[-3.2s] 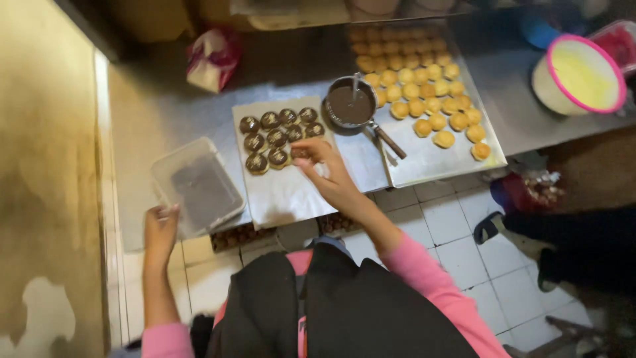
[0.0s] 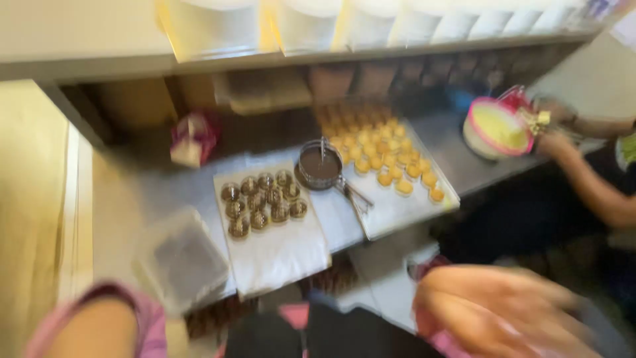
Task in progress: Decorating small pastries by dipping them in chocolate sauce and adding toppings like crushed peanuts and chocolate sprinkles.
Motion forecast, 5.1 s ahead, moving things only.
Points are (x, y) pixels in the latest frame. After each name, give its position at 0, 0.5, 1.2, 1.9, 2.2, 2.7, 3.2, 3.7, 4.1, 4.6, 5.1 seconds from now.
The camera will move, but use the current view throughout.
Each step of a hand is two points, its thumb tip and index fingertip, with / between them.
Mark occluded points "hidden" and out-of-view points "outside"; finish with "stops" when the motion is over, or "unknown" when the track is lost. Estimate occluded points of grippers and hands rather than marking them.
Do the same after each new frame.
clear plastic tub of chocolate sprinkles: (184, 265) (189, 238) (206, 230) (358, 224) (366, 212) (368, 216) (362, 206) (362, 199) (361, 199) (357, 208) (347, 211)
translucent plastic lid: (182, 260) (187, 235) (205, 226) (356, 225) (363, 214) (363, 219) (357, 211) (354, 205) (351, 205) (362, 198) (308, 141)
right hand: (281, 251)/(278, 245) (227, 240)/(237, 241) (250, 225)/(257, 235) (388, 228)/(388, 237) (393, 217)/(395, 227) (397, 215)/(399, 221) (392, 205)/(395, 211) (389, 200)/(397, 203) (381, 196)/(391, 196) (400, 203)/(388, 213) (401, 218)/(399, 218)

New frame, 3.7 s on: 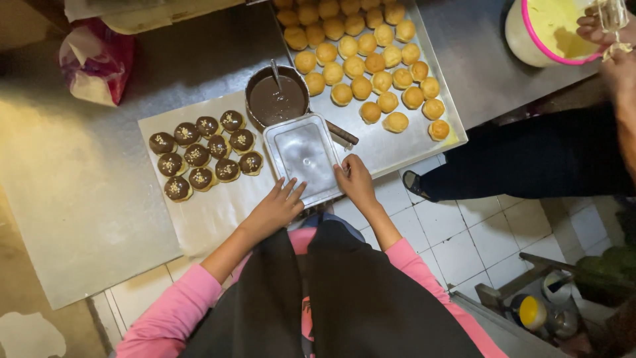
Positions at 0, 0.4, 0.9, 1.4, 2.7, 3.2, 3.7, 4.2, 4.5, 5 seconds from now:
translucent plastic lid: (304, 160) (303, 156) (308, 157) (242, 77) (183, 39) stops
small round pastry: (370, 112) (370, 112) (370, 112) (370, 112) (380, 113) (280, 159) (198, 258) (236, 161) (260, 92) (275, 74)
small round pastry: (396, 122) (396, 122) (396, 122) (396, 122) (442, 145) (368, 103) (252, 111) (268, 94) (284, 75) (287, 69)
left hand: (294, 212)/(295, 201) (302, 208)/(296, 198) (312, 207)/(319, 199) (222, 116)/(231, 106) (387, 114)/(376, 97) (275, 159)/(275, 137) (182, 279)/(172, 253) (228, 170)/(221, 156) (258, 94)/(251, 89) (275, 79)/(274, 76)
right hand: (336, 166)/(347, 168) (326, 161)/(340, 160) (355, 163)/(343, 170) (355, 180)/(353, 179) (452, 144)/(433, 133) (377, 102)/(368, 88) (257, 117)/(256, 108) (273, 93)/(273, 91) (294, 71)/(291, 70) (292, 75)/(294, 70)

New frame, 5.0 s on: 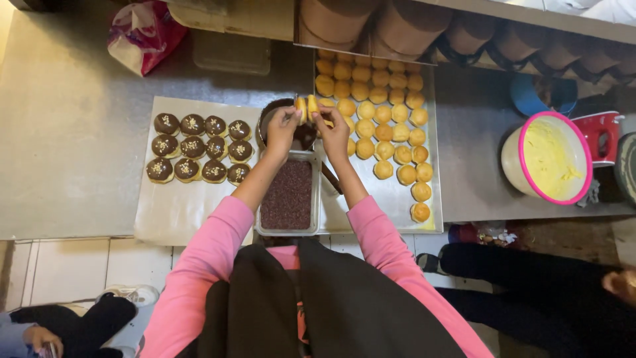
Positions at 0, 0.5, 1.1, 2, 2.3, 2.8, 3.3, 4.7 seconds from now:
small round pastry: (300, 109) (302, 112) (288, 111) (290, 189) (288, 185) (265, 188) (149, 206) (136, 201)
small round pastry: (312, 108) (317, 111) (316, 109) (332, 142) (329, 147) (288, 166) (270, 188) (183, 189)
left hand: (299, 113)/(298, 110) (292, 113)/(296, 113) (273, 115)/(281, 111) (300, 202)/(297, 198) (286, 188)/(287, 186) (249, 193)/(251, 193) (133, 214)/(135, 211) (124, 208)/(126, 200)
right hand: (314, 115)/(318, 111) (327, 115)/(326, 113) (326, 118)/(322, 113) (345, 148)/(338, 145) (344, 151)/(339, 149) (295, 169)/(295, 166) (274, 201)/(272, 196) (199, 196)/(202, 191)

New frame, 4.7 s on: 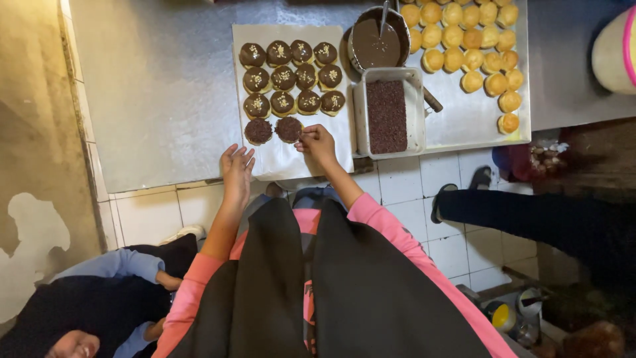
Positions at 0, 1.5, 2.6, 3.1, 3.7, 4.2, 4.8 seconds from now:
small round pastry: (288, 129) (269, 145) stops
small round pastry: (508, 123) (507, 116) (414, 139) (373, 136) (331, 148) (315, 161) (361, 52)
small round pastry: (509, 101) (509, 101) (462, 185) (439, 150) (392, 62) (354, 59) (388, 38)
left hand: (240, 154)/(236, 145) (399, 148)/(391, 136) (434, 139)/(433, 130) (371, 131)/(388, 117) (331, 153)/(331, 139) (313, 167)/(312, 153) (371, 55)/(360, 46)
right hand: (303, 135)/(304, 130) (513, 133)/(523, 106) (492, 176)/(474, 175) (472, 139)/(445, 134) (421, 60)/(404, 59) (361, 67)/(364, 58) (411, 39)/(408, 39)

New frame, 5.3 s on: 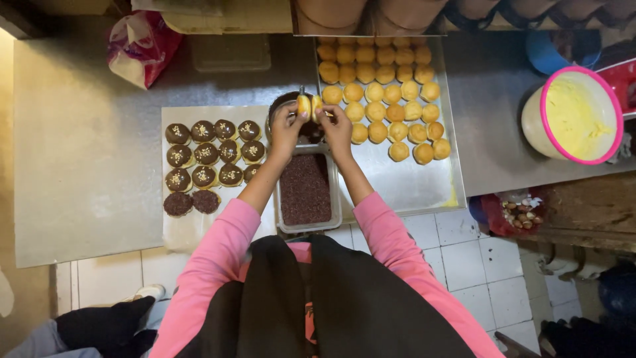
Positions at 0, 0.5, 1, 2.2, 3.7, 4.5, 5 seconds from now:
small round pastry: (304, 107) (297, 108) (286, 102) (304, 171) (224, 202) (217, 191) (217, 191)
small round pastry: (316, 107) (314, 108) (313, 95) (330, 145) (251, 188) (246, 192) (240, 192)
left hand: (305, 112)/(301, 107) (291, 109)/(295, 106) (274, 110)/(280, 103) (302, 179)/(304, 174) (220, 212)/(220, 210) (207, 212)/(211, 209) (207, 214)/(209, 203)
right hand: (318, 110)/(319, 110) (326, 106)/(323, 106) (324, 102)/(319, 96) (345, 144)/(344, 144) (271, 194)/(266, 192) (259, 205)/(259, 198) (252, 223)/(246, 218)

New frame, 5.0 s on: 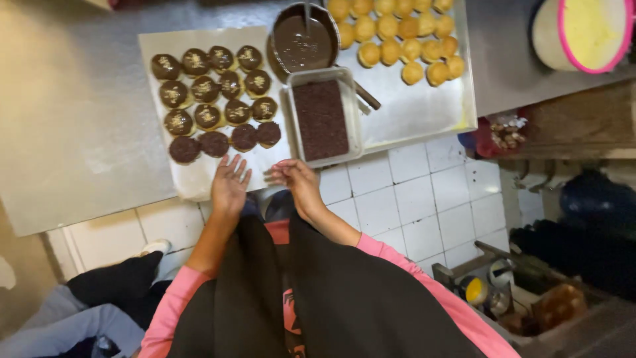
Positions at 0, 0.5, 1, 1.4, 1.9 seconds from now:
small round pastry: (369, 55) (369, 55) (380, 56) (364, 125) (360, 128)
small round pastry: (391, 52) (397, 52) (404, 53) (385, 128) (383, 156)
left hand: (230, 166)/(227, 154) (239, 175)/(241, 166) (280, 151)/(278, 138) (384, 137)/(382, 113) (377, 128)/(387, 113)
right hand: (287, 170)/(280, 165) (372, 62)/(391, 36) (386, 67)/(397, 52) (385, 152)/(411, 113) (412, 155)/(401, 148)

